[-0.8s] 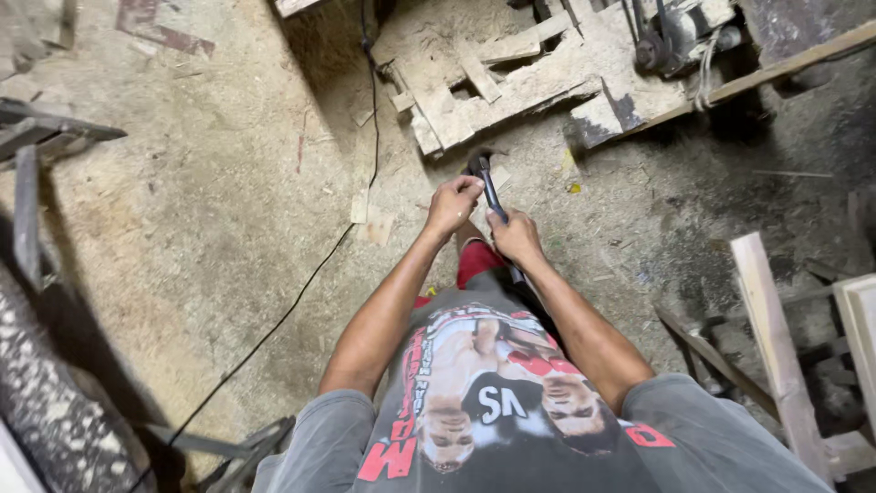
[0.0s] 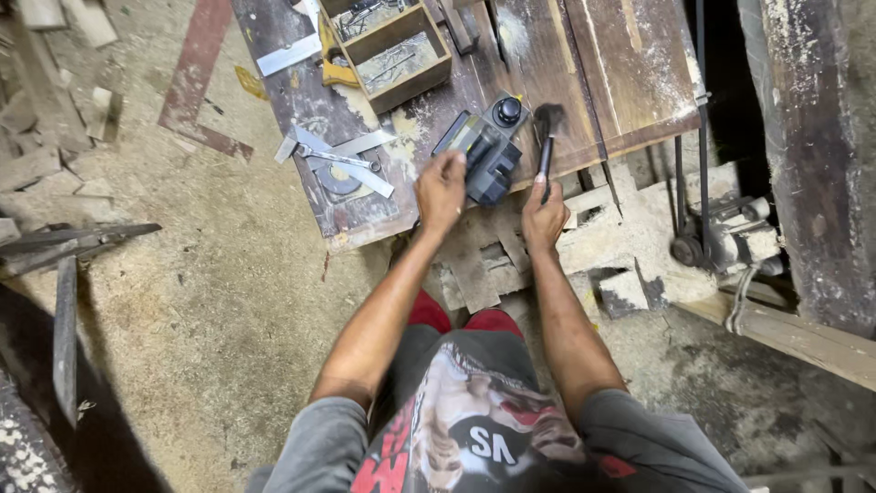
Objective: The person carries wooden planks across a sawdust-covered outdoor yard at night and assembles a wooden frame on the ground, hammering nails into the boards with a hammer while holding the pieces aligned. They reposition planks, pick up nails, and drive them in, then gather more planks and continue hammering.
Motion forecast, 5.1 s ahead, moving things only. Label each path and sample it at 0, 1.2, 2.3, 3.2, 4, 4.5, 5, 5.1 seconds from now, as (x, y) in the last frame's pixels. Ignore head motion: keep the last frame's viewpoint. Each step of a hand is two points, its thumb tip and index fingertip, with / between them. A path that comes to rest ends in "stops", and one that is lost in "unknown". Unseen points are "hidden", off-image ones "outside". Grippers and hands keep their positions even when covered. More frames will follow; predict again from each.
claw hammer with black handle: (546, 148) (419, 47) (599, 452) outside outside outside outside outside
small bunch of nails: hidden hidden (567, 417) outside outside hidden hidden hidden
left hand: (459, 155)/(457, 151) outside (574, 408)/(575, 407) outside outside outside outside outside
right hand: (539, 170)/(540, 178) (414, 76)/(423, 96) (554, 459)/(560, 461) outside outside outside outside outside

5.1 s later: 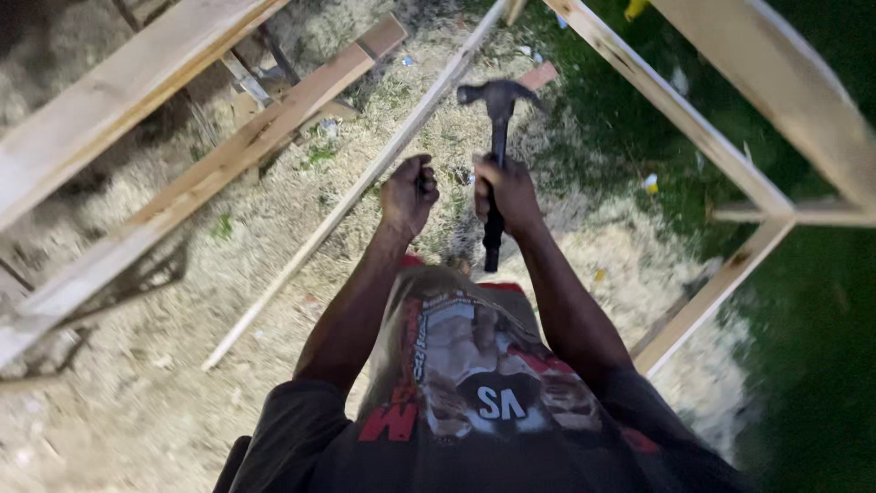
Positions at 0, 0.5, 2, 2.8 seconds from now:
claw hammer with black handle: (497, 153) outside outside outside
left hand: (413, 158)/(427, 158) (388, 17)/(403, 18) outside outside
right hand: (478, 160)/(482, 172) outside outside outside

